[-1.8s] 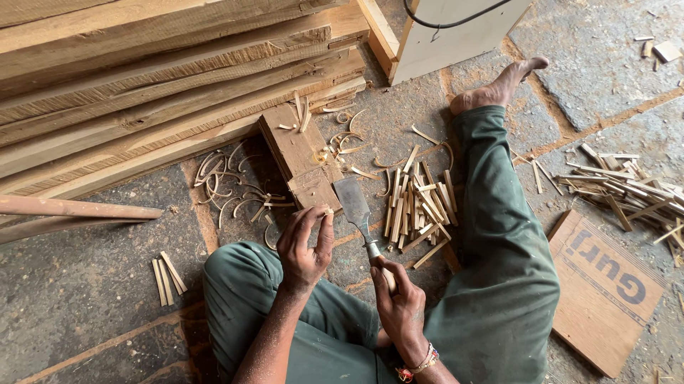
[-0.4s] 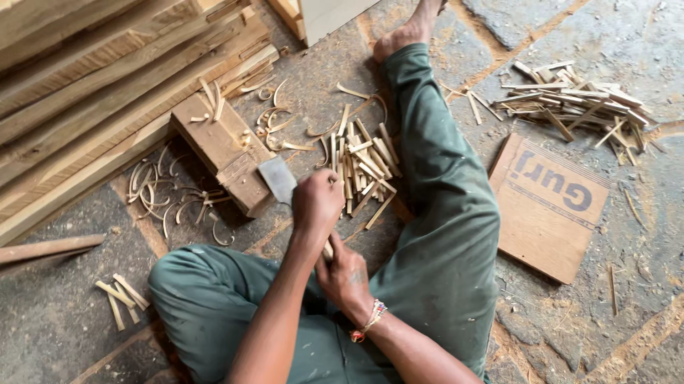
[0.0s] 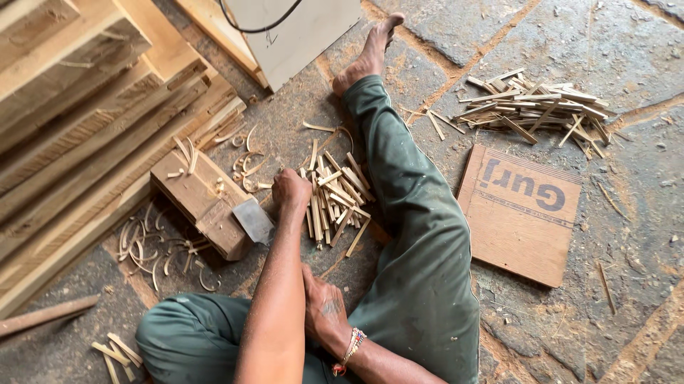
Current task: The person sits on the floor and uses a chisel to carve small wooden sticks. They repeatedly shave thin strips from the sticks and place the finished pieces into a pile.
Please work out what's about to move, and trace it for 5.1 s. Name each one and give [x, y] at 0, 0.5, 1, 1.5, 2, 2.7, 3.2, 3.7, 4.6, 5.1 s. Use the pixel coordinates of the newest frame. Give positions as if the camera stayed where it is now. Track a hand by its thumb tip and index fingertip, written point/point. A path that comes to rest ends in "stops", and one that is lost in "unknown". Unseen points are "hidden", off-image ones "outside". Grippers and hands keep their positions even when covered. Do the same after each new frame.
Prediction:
wide chisel with wooden handle: [255, 223] [245, 215] [285, 245] [270, 220] stops
small wooden stick: hidden [305, 192] [255, 219] [220, 234] [228, 225] [228, 227] [229, 221] [233, 223] [232, 224] [219, 225]
left hand: [303, 178]/[295, 178] [295, 185]/[296, 186] [236, 225]/[236, 194] [218, 244]/[209, 228] [236, 235]/[235, 228] [247, 236]/[232, 226] [247, 236]/[241, 229] [253, 244]/[212, 227] [234, 212]/[227, 218] [224, 230]/[218, 222]
right hand: [292, 292]/[299, 269] [286, 282]/[295, 263] [294, 275]/[302, 256] [297, 275]/[308, 254] [299, 278]/[310, 256] stops

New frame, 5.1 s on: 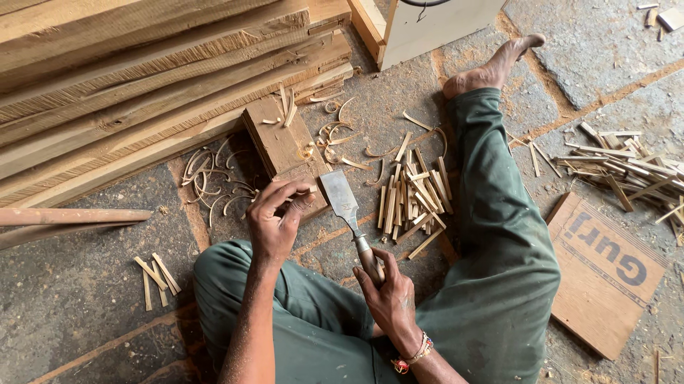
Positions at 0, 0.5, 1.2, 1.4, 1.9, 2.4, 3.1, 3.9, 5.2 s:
wide chisel with wooden handle: [342, 201] [343, 201] [345, 201] [345, 201] [348, 202] [335, 222] [330, 221] [325, 225] [319, 226]
small wooden stick: [311, 190] [299, 198] [303, 191] [303, 190] [299, 190] [293, 188] stops
left hand: [313, 195]/[307, 185] [299, 188]/[295, 192] [303, 177]/[296, 185] [304, 179]/[298, 185] [307, 173]/[305, 180] [397, 267]/[371, 262] [394, 262]/[370, 259] [389, 265]/[366, 263] [385, 263]/[371, 242]
right hand: [357, 269]/[371, 252] [357, 269]/[372, 252] [360, 270]/[373, 245] [363, 271]/[374, 245] [368, 270]/[378, 243] [388, 316]/[389, 289] [383, 312]/[385, 286] [382, 318]/[381, 290] [372, 321]/[371, 296]

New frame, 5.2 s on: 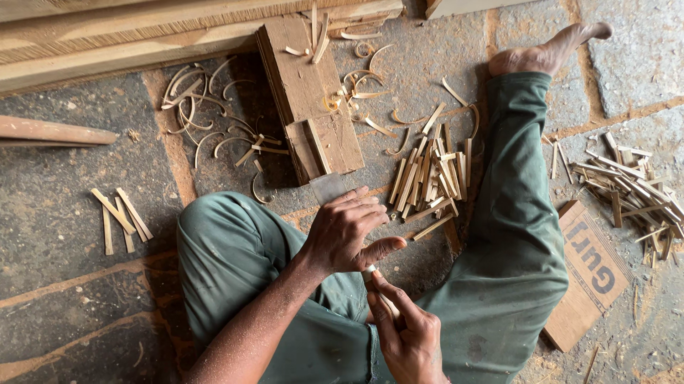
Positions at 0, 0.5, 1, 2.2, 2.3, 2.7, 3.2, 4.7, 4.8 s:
wide chisel with wooden handle: [330, 191] [327, 185] [319, 152] [377, 181] [376, 181] [371, 184] [335, 194] [319, 136] [319, 135]
left hand: [404, 247]/[385, 218] [393, 232]/[383, 202] [380, 187]/[378, 159] [324, 143]/[316, 152] [322, 142]/[315, 151] [315, 132]/[308, 143] [402, 255]/[378, 243] [385, 190]/[385, 143] [385, 191]/[384, 144]
right hand: [372, 300]/[374, 274] [369, 292]/[370, 274] [359, 248]/[363, 234] [399, 263]/[407, 243] [399, 265]/[408, 244] [396, 273]/[404, 251] [376, 303]/[381, 278] [352, 235]/[355, 228] [357, 238]/[358, 225]

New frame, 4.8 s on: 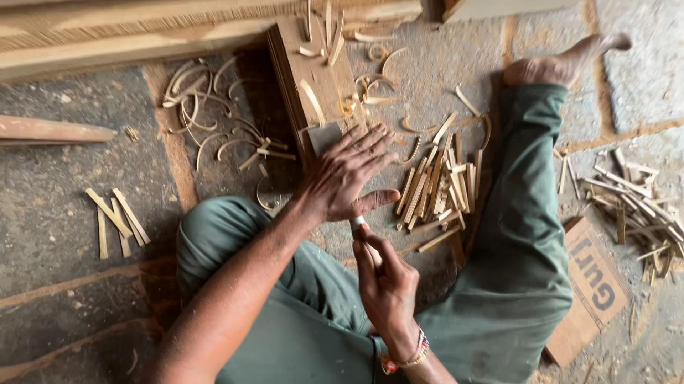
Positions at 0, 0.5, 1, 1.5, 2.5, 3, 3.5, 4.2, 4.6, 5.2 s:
wide chisel with wooden handle: [327, 140] [348, 193] [347, 197] [343, 190] [373, 154] [380, 158] [376, 159] [373, 161] [374, 166] [343, 201]
small wooden stick: [330, 152] [330, 152] [330, 152] [330, 152] [323, 146] [321, 144] [307, 149] [320, 148] [321, 148] [330, 153]
left hand: [394, 201]/[392, 151] [413, 276]/[396, 240] [415, 271]/[390, 247] [413, 261]/[412, 211] [360, 166]/[357, 148] [326, 140]/[318, 150] [303, 145]/[302, 151] [324, 143]/[316, 149] [325, 140]/[315, 151] [415, 269]/[377, 255]
right hand: [362, 248]/[363, 234] [392, 306]/[399, 286] [389, 307]/[393, 285] [383, 301]/[385, 290] [387, 241]/[393, 221] [390, 239]/[394, 221] [387, 240]/[392, 222] [387, 244]/[394, 226] [390, 255]/[397, 236] [389, 314]/[395, 287]

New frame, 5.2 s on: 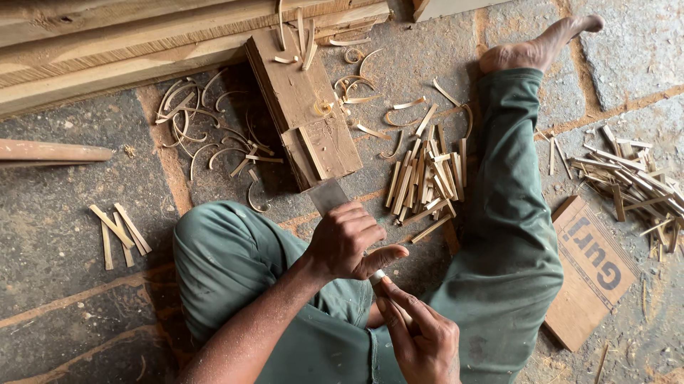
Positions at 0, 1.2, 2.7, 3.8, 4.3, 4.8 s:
wide chisel with wooden handle: [330, 198] [328, 196] [320, 179] [318, 159] [327, 197] [326, 194]
thin wood shaving: hidden hidden hidden [151, 129] [227, 125] [227, 125]
left hand: [403, 257]/[368, 248] [402, 248]/[385, 226] [389, 220]/[382, 183] [217, 119]/[160, 113] [401, 262]/[378, 241] [405, 257]/[392, 211]
right hand: [383, 305]/[387, 277] [379, 301]/[380, 286] [365, 279]/[366, 265] [351, 237]/[351, 223] [379, 297]/[379, 276] [377, 297]/[377, 281]

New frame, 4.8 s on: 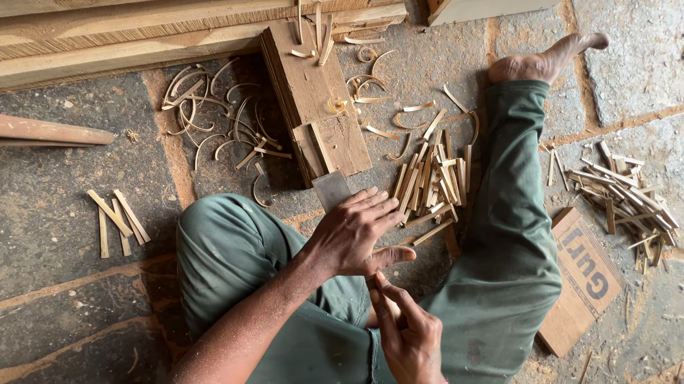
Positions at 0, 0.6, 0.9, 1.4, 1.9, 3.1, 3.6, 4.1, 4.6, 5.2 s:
wide chisel with wooden handle: [332, 192] [318, 139] [389, 137] [337, 190] [334, 183] [365, 166] [369, 169] [332, 190] [331, 189] [326, 169]
left hand: [410, 259]/[397, 213] [387, 192]/[383, 148] [404, 227]/[407, 176] [408, 260]/[382, 239] [399, 242]/[401, 192] [321, 143]/[312, 153] [319, 132]/[304, 142] [400, 244]/[377, 232] [402, 236]/[379, 227] [387, 211]/[383, 172]
right hand: [378, 298]/[379, 282] [355, 235]/[355, 230] [402, 249]/[406, 230] [387, 297]/[389, 277] [373, 288]/[373, 284] [382, 244]/[386, 227] [391, 255]/[395, 237] [388, 302]/[390, 282] [388, 298]/[389, 280] [372, 276]/[372, 271]

